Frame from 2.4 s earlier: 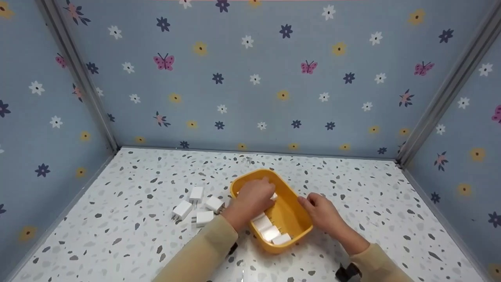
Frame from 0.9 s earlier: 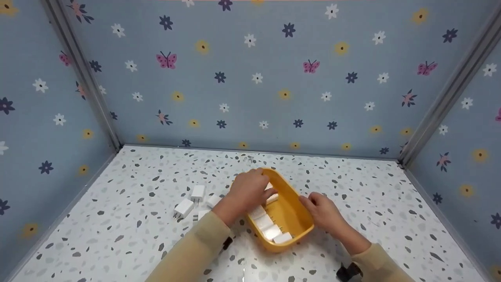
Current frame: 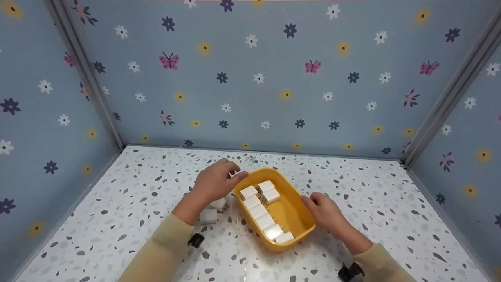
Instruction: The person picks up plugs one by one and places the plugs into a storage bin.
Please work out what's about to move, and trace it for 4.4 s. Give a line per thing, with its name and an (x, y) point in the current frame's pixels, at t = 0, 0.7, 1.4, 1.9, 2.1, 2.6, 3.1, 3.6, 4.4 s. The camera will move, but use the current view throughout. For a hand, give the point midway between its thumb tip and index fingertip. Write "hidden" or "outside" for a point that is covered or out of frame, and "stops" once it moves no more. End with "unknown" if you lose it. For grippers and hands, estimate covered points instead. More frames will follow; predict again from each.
white plug: hidden hidden hidden hidden hidden hidden hidden (209, 174) (224, 170)
left hand: (238, 171) (209, 172) (201, 181) (201, 188) (200, 189) (197, 187) (199, 182) (205, 170) (223, 163)

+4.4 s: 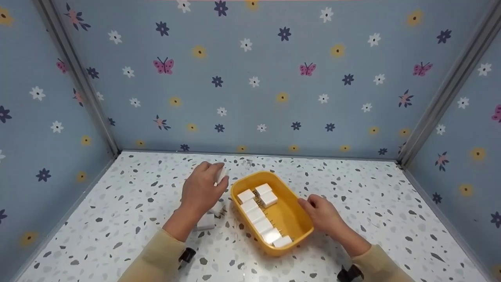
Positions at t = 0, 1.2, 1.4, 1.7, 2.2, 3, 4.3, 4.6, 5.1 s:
white plug: (221, 175) (256, 182) (261, 185) (269, 189) (276, 195) (278, 201) (277, 206) stops
left hand: (220, 167) (254, 174) (259, 178) (266, 183) (273, 190) (275, 198) (272, 206) stops

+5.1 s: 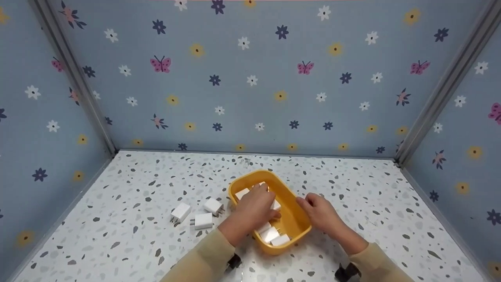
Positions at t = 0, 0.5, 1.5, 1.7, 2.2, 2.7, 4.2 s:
left hand: (270, 207) (272, 188) (211, 179) (204, 181) (189, 188) (184, 201) (178, 205)

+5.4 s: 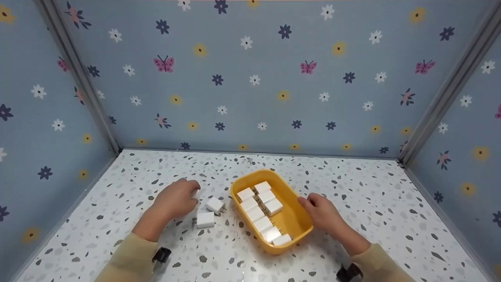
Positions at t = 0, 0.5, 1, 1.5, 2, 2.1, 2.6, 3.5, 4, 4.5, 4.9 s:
white plug: (194, 193) (205, 187) (220, 179) (240, 181) (256, 188) (260, 189) (272, 196) (282, 206) (283, 211) (285, 214) (284, 215)
left hand: (192, 190) (202, 183) (221, 175) (241, 177) (256, 184) (259, 185) (270, 192) (278, 203) (279, 209) (279, 212) (279, 213)

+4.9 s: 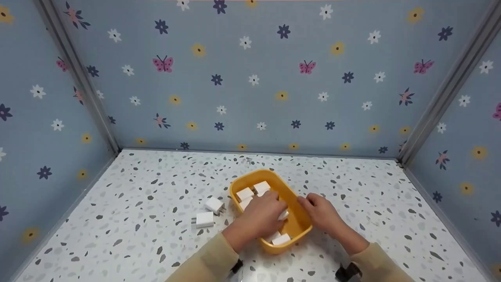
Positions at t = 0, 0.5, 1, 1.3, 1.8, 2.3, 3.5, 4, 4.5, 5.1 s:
left hand: (278, 213) (277, 214) (278, 215) (278, 216) (279, 210) (266, 185) (211, 187) (214, 195) (213, 204) (215, 200)

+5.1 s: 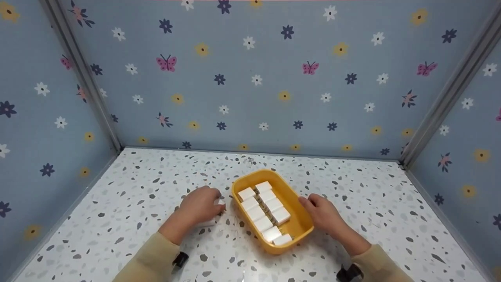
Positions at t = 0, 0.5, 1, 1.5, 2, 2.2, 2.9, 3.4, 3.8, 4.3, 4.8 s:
white plug: (220, 202) (219, 200) (216, 194) (222, 186) (235, 183) (244, 184) (276, 194) (287, 203) (290, 210) (293, 221) (293, 226)
left hand: (217, 200) (216, 197) (215, 190) (220, 181) (235, 179) (243, 180) (273, 188) (283, 200) (287, 203) (288, 216) (285, 223)

